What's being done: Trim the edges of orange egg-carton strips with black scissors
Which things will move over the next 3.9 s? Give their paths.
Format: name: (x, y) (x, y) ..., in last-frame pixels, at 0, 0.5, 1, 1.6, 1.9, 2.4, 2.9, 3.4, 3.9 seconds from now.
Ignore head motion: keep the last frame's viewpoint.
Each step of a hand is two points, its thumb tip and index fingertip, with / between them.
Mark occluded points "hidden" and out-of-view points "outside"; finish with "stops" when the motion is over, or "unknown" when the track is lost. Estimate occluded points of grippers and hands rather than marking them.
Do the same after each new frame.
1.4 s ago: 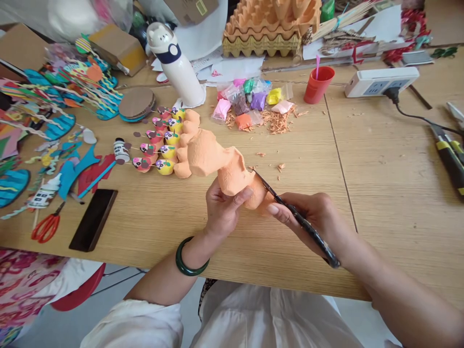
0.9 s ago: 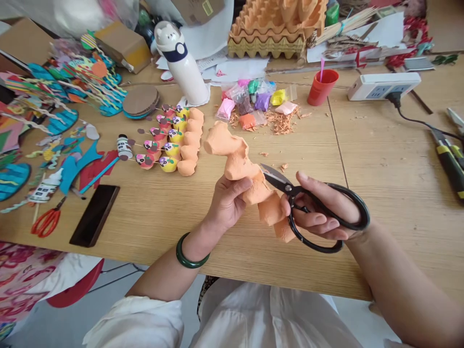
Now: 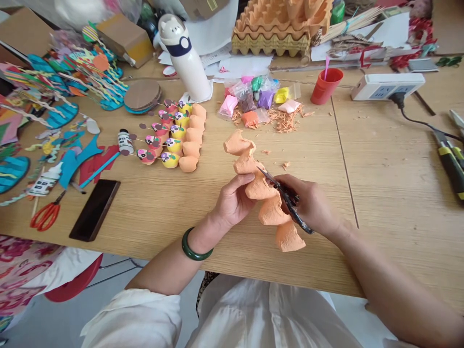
orange egg-carton strip: (261, 189) (260, 192) (260, 193) (263, 195) (262, 193) (264, 189) (255, 183) stops
black scissors: (286, 196) (278, 198) (278, 196) (281, 197) (279, 195) (285, 194) (299, 184) (295, 193) (295, 184)
left hand: (255, 173)/(258, 169) (256, 177)/(262, 170) (256, 177)/(263, 169) (259, 178)/(272, 170) (259, 177)/(269, 171) (260, 175)/(267, 168) (254, 169)/(252, 166) (257, 166)/(251, 164) (250, 161)/(246, 163)
right hand: (283, 199)/(271, 189) (282, 197)/(273, 193) (279, 195)/(276, 194) (281, 196)/(279, 195) (280, 197)/(278, 194) (284, 198)/(287, 199) (284, 177)/(281, 186) (280, 180)/(276, 198) (275, 186)/(279, 182)

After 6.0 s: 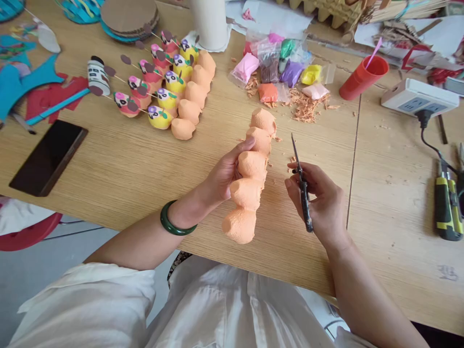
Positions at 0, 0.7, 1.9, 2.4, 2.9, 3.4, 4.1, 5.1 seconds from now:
orange egg-carton strip: (252, 166) (257, 172) (258, 169) (253, 166) (251, 168) (257, 163) (256, 148) (257, 148)
black scissors: (302, 184) (284, 184) (294, 188) (278, 190) (274, 191) (289, 187) (288, 193) (297, 190)
left hand: (243, 123)/(248, 145) (260, 138)/(264, 154) (262, 141)/(257, 146) (254, 145)/(252, 137) (249, 148)/(252, 149) (252, 144)/(249, 140) (256, 154)/(256, 135) (256, 153)/(257, 137)
right hand: (285, 179)/(288, 169) (281, 180)/(280, 165) (277, 186)/(274, 182) (276, 190)/(272, 177) (280, 189)/(272, 177) (272, 185)/(276, 176) (264, 196)/(284, 180) (272, 194)/(286, 178)

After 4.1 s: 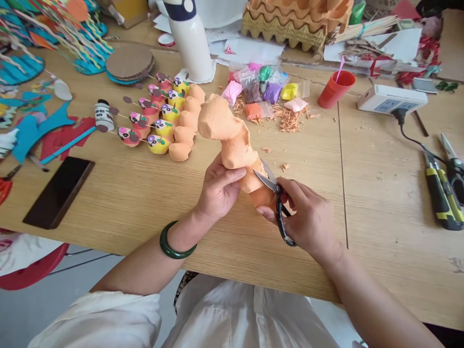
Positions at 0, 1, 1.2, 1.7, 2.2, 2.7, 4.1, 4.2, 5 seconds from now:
orange egg-carton strip: (243, 162) (244, 163) (245, 162) (247, 163) (249, 171) (257, 177) (252, 180) stops
black scissors: (279, 200) (286, 196) (280, 199) (281, 201) (303, 184) (297, 182) (286, 200) (286, 198) (287, 192)
left hand: (244, 169)/(242, 151) (243, 167)/(243, 153) (246, 170)/(243, 153) (246, 169)/(244, 152) (239, 158)/(237, 154) (248, 162)/(248, 159) (253, 167)/(265, 163) (253, 167)/(264, 163) (254, 169)/(268, 160)
right hand: (257, 206)/(275, 188) (262, 203)/(276, 186) (262, 204)/(276, 191) (267, 201)/(279, 199) (286, 182)/(282, 178) (277, 185)/(275, 174) (274, 200)/(272, 195) (279, 196)/(274, 192) (284, 190)/(278, 179)

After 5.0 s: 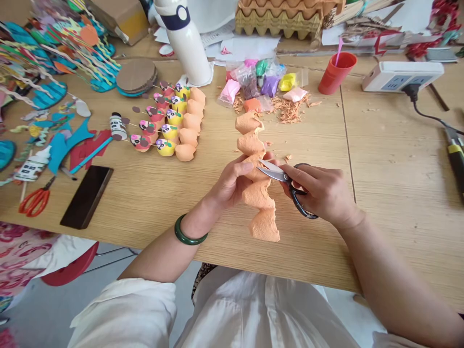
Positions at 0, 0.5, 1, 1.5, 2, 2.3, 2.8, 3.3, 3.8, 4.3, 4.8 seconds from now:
orange egg-carton strip: (254, 172) (255, 172) (257, 168) (250, 159) (256, 163) (256, 163) (259, 163) (228, 147) (232, 150) (236, 151) (237, 151)
black scissors: (290, 182) (289, 181) (289, 179) (303, 172) (301, 174) (303, 170) (304, 170) (294, 180) (285, 185) stops
left hand: (254, 159)/(268, 151) (252, 157)/(266, 155) (255, 156)/(264, 152) (260, 158)/(249, 143) (266, 172)/(250, 140) (269, 172)/(252, 139) (270, 173)/(258, 143) (255, 165)/(221, 126) (258, 168)/(229, 133) (261, 168)/(232, 132) (260, 168)/(233, 136)
right hand: (288, 180)/(281, 169) (288, 179)/(280, 170) (277, 180)/(282, 176) (283, 171)/(280, 167) (276, 181)/(275, 170) (278, 175)/(278, 166) (280, 176)/(279, 164) (278, 183)/(292, 168) (274, 186)/(281, 178) (271, 187)/(280, 187) (266, 189)/(278, 187)

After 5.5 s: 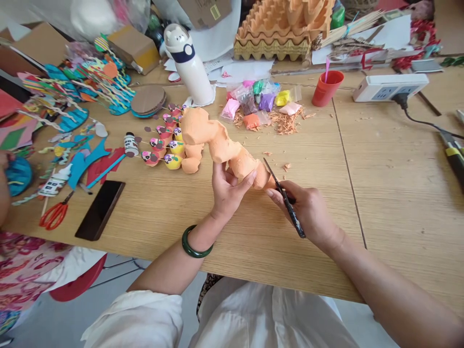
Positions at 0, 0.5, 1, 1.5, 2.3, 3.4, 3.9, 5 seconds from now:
orange egg-carton strip: (238, 160) (246, 164) (244, 167) (257, 178) (265, 171) (263, 151) (263, 150) (266, 152)
black scissors: (284, 196) (305, 176) (314, 167) (307, 163) (298, 149) (288, 161) (288, 161) (295, 165)
left hand: (258, 175)/(233, 146) (253, 164)/(244, 154) (247, 169)/(250, 157) (261, 174)/(264, 164) (254, 143)/(257, 148) (264, 147)/(266, 147) (268, 149)/(269, 149) (274, 152)/(276, 146)
right hand: (266, 192)/(278, 200) (301, 154)/(285, 174) (319, 145)/(296, 165) (307, 155)/(293, 155) (288, 146)/(282, 144) (290, 168)/(284, 155) (289, 170)/(285, 149) (293, 166)/(295, 150)

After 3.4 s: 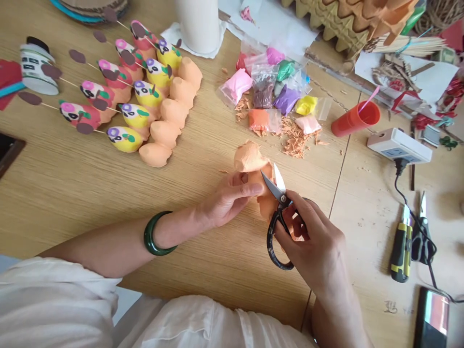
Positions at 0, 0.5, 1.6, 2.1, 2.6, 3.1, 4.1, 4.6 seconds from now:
orange egg-carton strip: (261, 189) (261, 188) (265, 194) (267, 196) (270, 200) (279, 218) (259, 211) (253, 212)
black scissors: (283, 208) (284, 216) (289, 222) (291, 217) (295, 221) (312, 228) (293, 211) (297, 215)
left hand: (264, 186)/(265, 181) (269, 197)/(269, 187) (274, 206)/(278, 188) (273, 203)/(278, 185) (277, 208)/(280, 192) (272, 207)/(268, 201) (269, 183)/(267, 179) (265, 181)/(265, 177)
right hand: (282, 217)/(282, 198) (281, 226)/(287, 200) (288, 223)/(296, 201) (289, 220)/(299, 200) (293, 220)/(300, 207) (292, 226)/(296, 240) (278, 211)/(269, 210) (277, 213)/(274, 216)

